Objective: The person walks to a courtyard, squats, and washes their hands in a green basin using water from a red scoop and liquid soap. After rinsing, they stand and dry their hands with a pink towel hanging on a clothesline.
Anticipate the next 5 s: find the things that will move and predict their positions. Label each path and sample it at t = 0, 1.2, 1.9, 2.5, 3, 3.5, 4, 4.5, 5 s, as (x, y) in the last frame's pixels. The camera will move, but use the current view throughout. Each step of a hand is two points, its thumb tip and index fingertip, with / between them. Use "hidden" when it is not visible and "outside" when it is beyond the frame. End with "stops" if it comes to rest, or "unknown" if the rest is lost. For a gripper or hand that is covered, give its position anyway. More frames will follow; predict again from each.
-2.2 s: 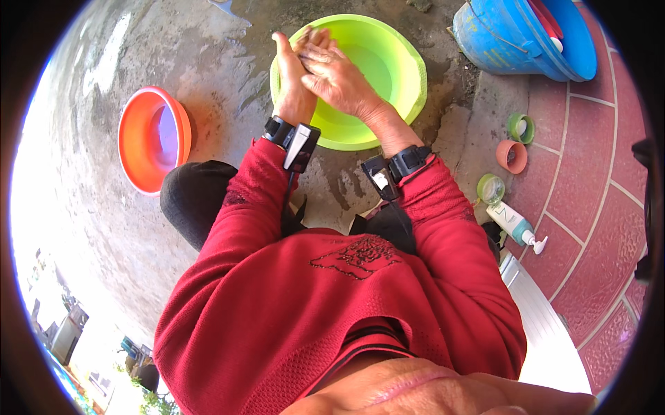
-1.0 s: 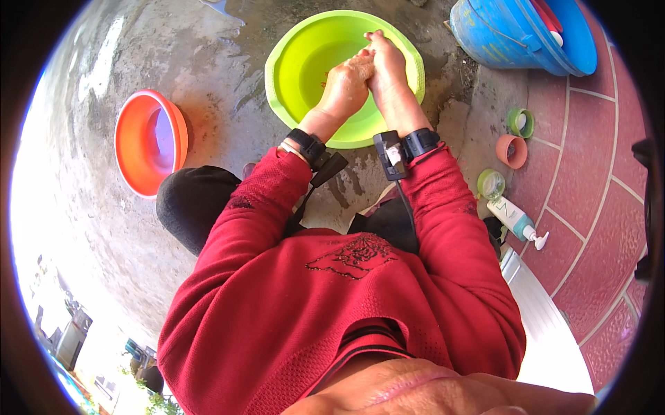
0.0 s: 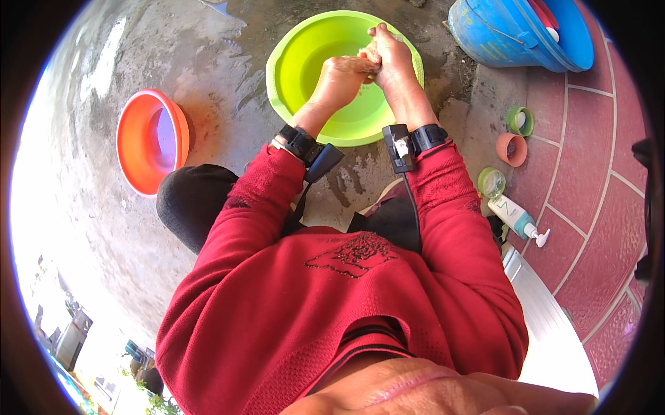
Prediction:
left hand: (367, 71)/(376, 64) (359, 63)/(363, 58) (330, 36)/(336, 27) (306, 68)/(306, 71) (368, 72)/(375, 78) (345, 75)/(342, 61) (330, 79)/(325, 75) (344, 29)/(350, 31) (386, 83)/(399, 68)
right hand: (376, 25)/(366, 33) (363, 24)/(354, 30) (376, 28)/(343, 18) (378, 65)/(371, 72) (385, 72)/(365, 75) (343, 69)/(337, 75) (386, 91)/(375, 95) (348, 60)/(319, 63) (391, 57)/(372, 56)

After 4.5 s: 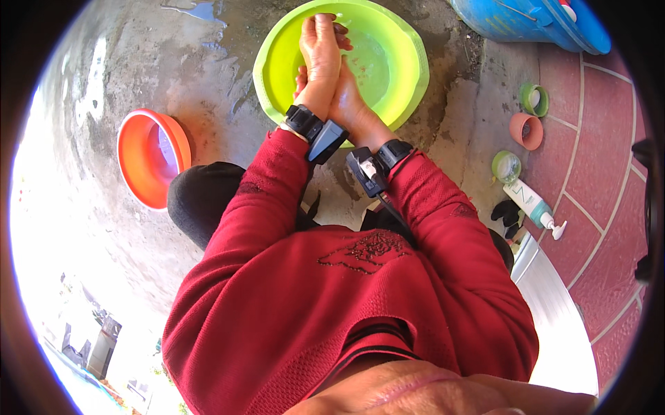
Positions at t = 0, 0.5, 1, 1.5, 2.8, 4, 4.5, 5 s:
left hand: (326, 20)/(334, 20) (382, 74)/(396, 55) (343, 67)/(335, 66) (341, 52)/(375, 48) (335, 69)/(337, 68) (393, 89)/(391, 88) (376, 84)/(379, 80) (408, 117)/(398, 109)
right hand: (337, 53)/(306, 60) (385, 44)/(363, 44) (346, 70)/(342, 68) (379, 62)/(352, 63) (384, 75)/(371, 81) (351, 75)/(340, 77) (386, 75)/(368, 76) (333, 95)/(333, 84)

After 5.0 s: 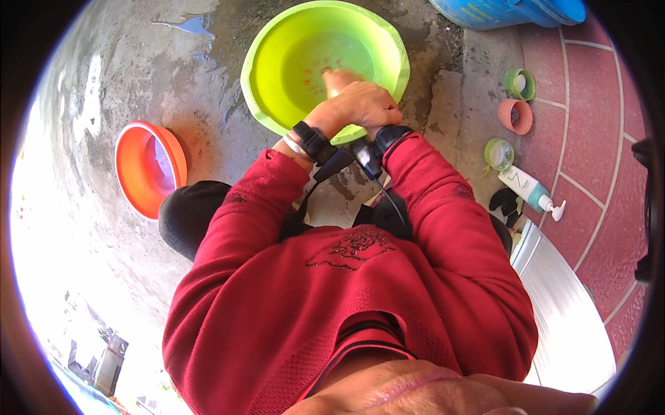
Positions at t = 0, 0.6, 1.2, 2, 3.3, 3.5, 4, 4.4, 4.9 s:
green plastic basin: (324, 73) (324, 73) (323, 71) outside (331, 59) stops
red water scoop: outside outside outside outside outside (388, 9) outside hidden outside
left hand: (392, 110)/(382, 104) (346, 71)/(355, 74) (369, 111)/(358, 87) (240, 34)/(234, 10) (341, 60)/(347, 57) (326, 57)/(329, 50) (318, 65)/(321, 60) (326, 79)/(325, 80) (316, 74)/(308, 72)
right hand: (319, 96)/(319, 86) (357, 64)/(348, 73) (361, 21)/(374, 20) outside (557, 37)/(549, 17) (474, 51)/(472, 29) (507, 21)/outside unknown

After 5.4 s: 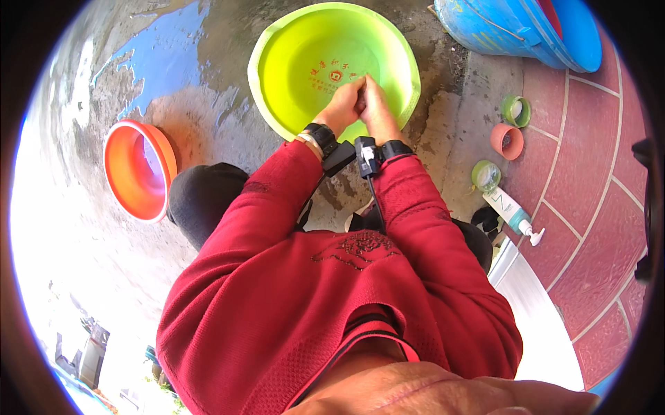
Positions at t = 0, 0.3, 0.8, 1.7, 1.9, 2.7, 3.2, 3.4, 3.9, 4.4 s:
left hand: (359, 75)/(362, 84) (348, 37)/(349, 50) (305, 65)/(298, 58) (323, 79)/(321, 76) (360, 72)/(367, 79) (348, 52)/(358, 40) (339, 63)/(319, 51) (318, 65)/(325, 64) (365, 54)/(354, 69) unknown
right hand: (368, 73)/(354, 81) (339, 57)/(319, 63) (295, 100)/(298, 77) (373, 79)/(362, 86) (364, 66)/(352, 74) (368, 39)/(350, 33) (329, 80)/(333, 74) (365, 83)/(357, 85) (326, 48)/(285, 62) unknown

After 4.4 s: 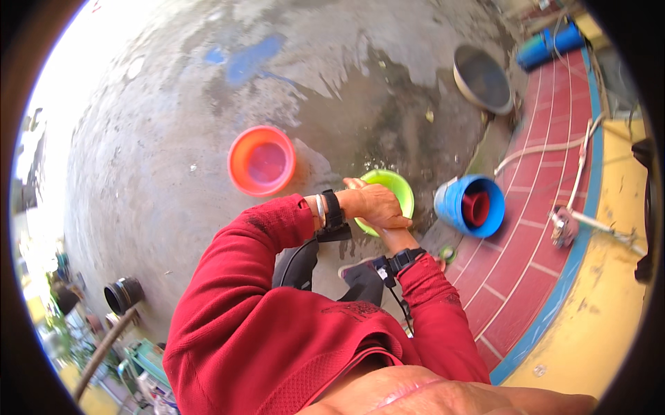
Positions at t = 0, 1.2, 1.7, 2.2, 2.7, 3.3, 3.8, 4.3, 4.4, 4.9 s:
left hand: (404, 221)/(382, 214) (135, 297)/(140, 298) (128, 280)/(134, 282) (62, 256)/(65, 258) (36, 153)/(37, 152) unknown
right hand: (347, 194)/(348, 176) (202, 128)/(209, 124) (185, 111)/(191, 111) (110, 95)/(114, 94) (114, 75)/(118, 76) (69, 66)/(71, 65) (80, 47)/(83, 44) unknown

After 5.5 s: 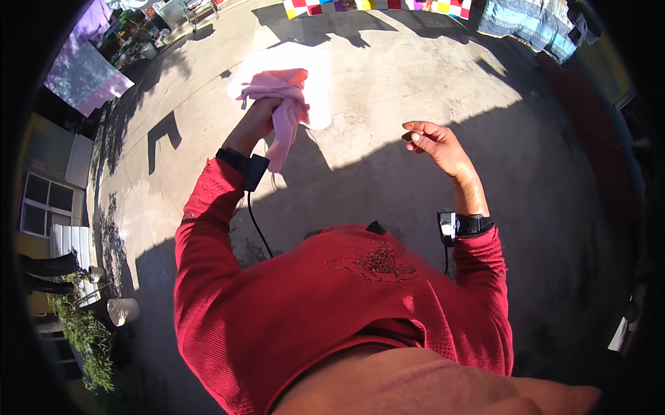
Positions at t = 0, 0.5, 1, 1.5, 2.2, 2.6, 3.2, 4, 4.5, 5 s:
pink towel: (283, 93) (362, 164) (419, 136) (406, 97) (395, 97) (369, 88) (303, 138) (300, 71) (359, 21) outside
left hand: (288, 100)/(297, 98) (372, 133)/(382, 135) (388, 87)/(397, 87) (432, 141)/(439, 86) (359, 74)/(339, 63) (342, 82)/(379, 75) (231, 80)/(296, 58) (280, 155)/(311, 115) (237, 98)/(252, 80) unknown
right hand: (413, 137)/(405, 128) (356, 164)/(341, 158) (402, 121)/(387, 108) (425, 109)/(413, 92) (383, 98)/(379, 74) (384, 111)/(369, 94) (315, 122)/(297, 109) (304, 83)/(290, 79) (418, 47)/(408, 48) unknown

